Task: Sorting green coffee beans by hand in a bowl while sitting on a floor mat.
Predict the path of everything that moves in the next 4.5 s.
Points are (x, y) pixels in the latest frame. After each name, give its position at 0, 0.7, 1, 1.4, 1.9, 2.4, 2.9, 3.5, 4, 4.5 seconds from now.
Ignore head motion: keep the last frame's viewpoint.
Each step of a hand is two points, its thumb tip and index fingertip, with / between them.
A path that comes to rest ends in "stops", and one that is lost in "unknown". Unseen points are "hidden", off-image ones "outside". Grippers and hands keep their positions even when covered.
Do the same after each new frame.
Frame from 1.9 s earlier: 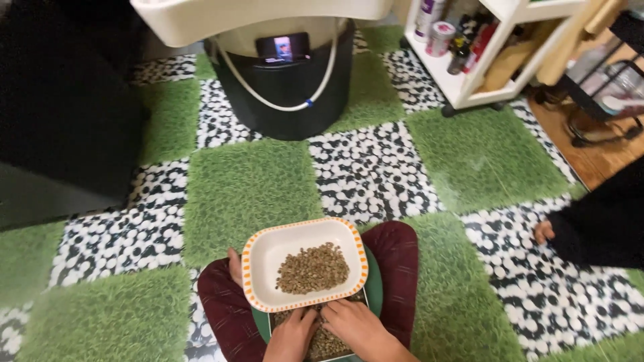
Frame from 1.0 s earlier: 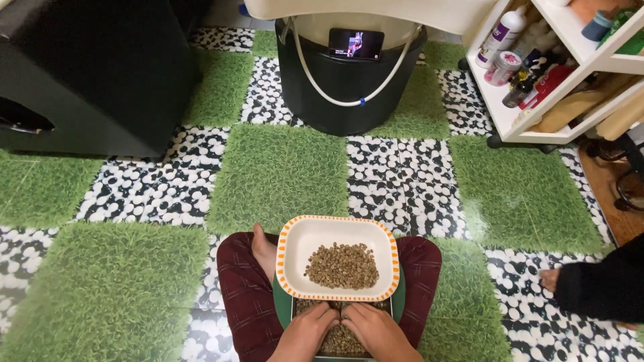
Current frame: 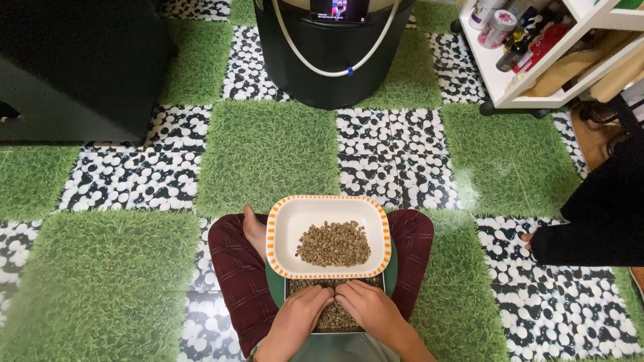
green coffee beans: (334, 314) (334, 315) (334, 315) (334, 332) (334, 332) (335, 320) (337, 328) (328, 319) (331, 312) (330, 308)
left hand: (330, 303)/(329, 298) (330, 300)/(325, 298) (330, 304)/(326, 301) (321, 280)/(326, 275) (320, 275)/(321, 265) (319, 320)/(316, 312) (331, 328)/(326, 307) (324, 308)/(323, 302) (330, 305)/(324, 305) (328, 305)/(328, 302)
right hand: (339, 299)/(340, 296) (338, 301)/(339, 296) (340, 301)/(338, 294) (341, 275)/(337, 272) (342, 268)/(336, 258) (353, 324)/(352, 306) (344, 321)/(341, 303) (333, 305)/(337, 299) (341, 297)/(341, 295) (339, 301)/(338, 300)

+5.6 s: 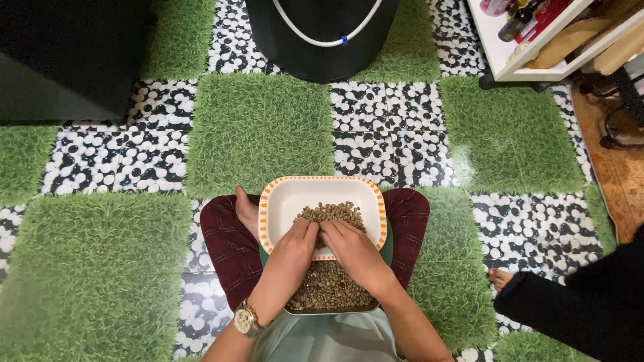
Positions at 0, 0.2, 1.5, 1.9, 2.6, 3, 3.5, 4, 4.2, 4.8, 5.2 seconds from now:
left hand: (311, 244)/(315, 230) (289, 242)/(296, 232) (309, 284)/(314, 263) (323, 282)/(321, 270) (306, 263)/(302, 260) (291, 235)/(295, 225) (306, 279)/(313, 271) (304, 284)/(304, 276) (317, 280)/(317, 272) (314, 291)/(313, 283) (319, 290)/(312, 283)
right hand: (324, 238)/(322, 231) (333, 236)/(332, 226) (357, 285)/(349, 256) (335, 279)/(322, 266) (345, 291)/(344, 278) (346, 297)/(342, 280) (338, 291)/(333, 273) (362, 291)/(346, 270) (355, 291)/(342, 277) (335, 293)/(333, 280) (331, 293)/(328, 276)

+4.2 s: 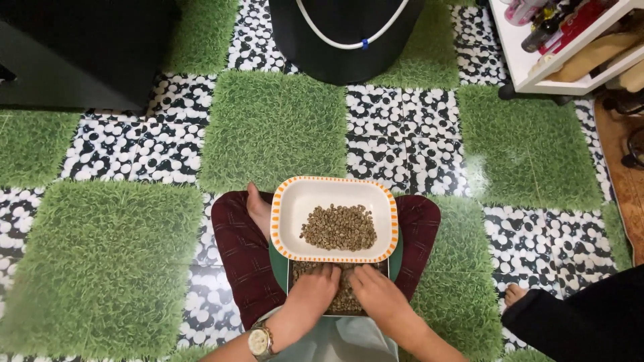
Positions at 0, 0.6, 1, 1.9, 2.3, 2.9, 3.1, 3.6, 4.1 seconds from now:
green coffee beans: (343, 290) (337, 287) (336, 287) (341, 286) (336, 290) (333, 294) (334, 292) (333, 294) (329, 279)
left hand: (328, 280)/(328, 273) (325, 292)/(324, 284) (329, 291)/(323, 283) (331, 291)/(330, 280) (328, 287)/(329, 281) (327, 287)/(328, 284) (328, 287)/(328, 286) (327, 290)/(328, 288) (322, 265)/(323, 259)
right hand: (366, 295)/(353, 280) (346, 296)/(345, 283) (342, 296)/(340, 278) (345, 286)/(346, 278) (345, 290)/(344, 278) (340, 292)/(342, 282) stops

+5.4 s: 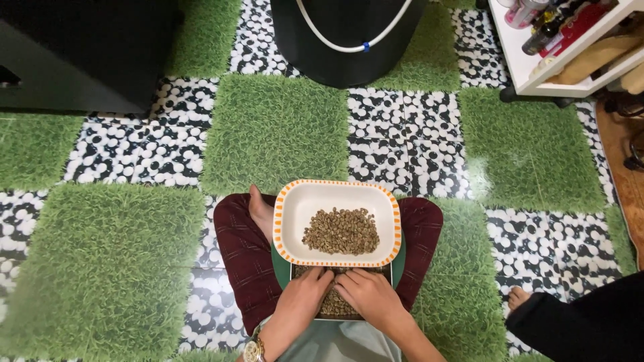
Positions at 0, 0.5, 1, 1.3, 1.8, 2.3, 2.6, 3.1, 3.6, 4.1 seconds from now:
left hand: (325, 289)/(326, 280) (330, 288)/(327, 284) (332, 290)/(325, 286) (334, 290)/(332, 284) (325, 243)/(315, 244) (333, 272)/(324, 269) (328, 290)/(323, 277) (330, 285)/(328, 273) (330, 288)/(325, 283) (330, 283)/(322, 276)
right hand: (338, 288)/(343, 283) (340, 286)/(343, 284) (338, 287)/(345, 286) (344, 284)/(347, 282) (355, 241)/(359, 237) (357, 260)/(362, 260) (341, 291)/(344, 264) (339, 286)/(346, 280) stops

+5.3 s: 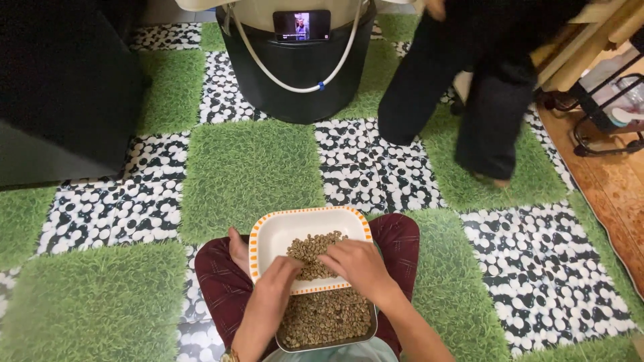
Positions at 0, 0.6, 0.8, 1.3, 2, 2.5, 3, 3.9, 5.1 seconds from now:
green coffee beans: (326, 318) (314, 324) (319, 328) (319, 327) (318, 328) (320, 327) (321, 323) (311, 325) (320, 325)
left hand: (296, 278)/(302, 263) (304, 293)/(302, 280) (310, 313)/(303, 292) (313, 316)/(308, 307) (313, 320)/(309, 316) (317, 316)/(308, 318) (315, 316)/(311, 310) (291, 276)/(292, 257) (311, 318)/(308, 314)
right hand: (321, 257)/(335, 261) (317, 317)/(325, 298) (317, 317)/(321, 303) (323, 316)/(322, 307) (323, 318)/(325, 313) (325, 316)/(326, 311) (331, 316)/(331, 314) (323, 327)/(325, 311) (328, 310)/(328, 307)

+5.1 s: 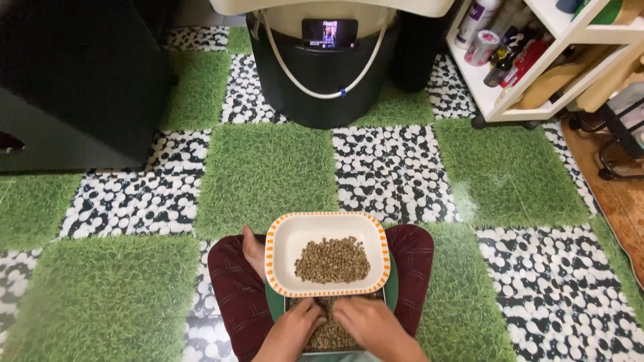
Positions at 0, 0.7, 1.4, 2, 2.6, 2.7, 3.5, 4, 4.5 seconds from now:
left hand: (321, 322)/(318, 317) (323, 292)/(310, 291) (327, 314)/(320, 294) (325, 318)/(322, 312) (327, 323)/(326, 316) (328, 325)/(327, 316) (320, 288)/(317, 291) (323, 306)/(316, 308) (315, 314)/(314, 296)
right hand: (339, 314)/(339, 311) (344, 311)/(348, 308) (339, 318)/(341, 299) (336, 320)/(340, 314) (336, 321)/(339, 318) (336, 322)/(339, 318) (353, 288)/(352, 288) (352, 275)/(354, 268) (332, 320)/(334, 297)

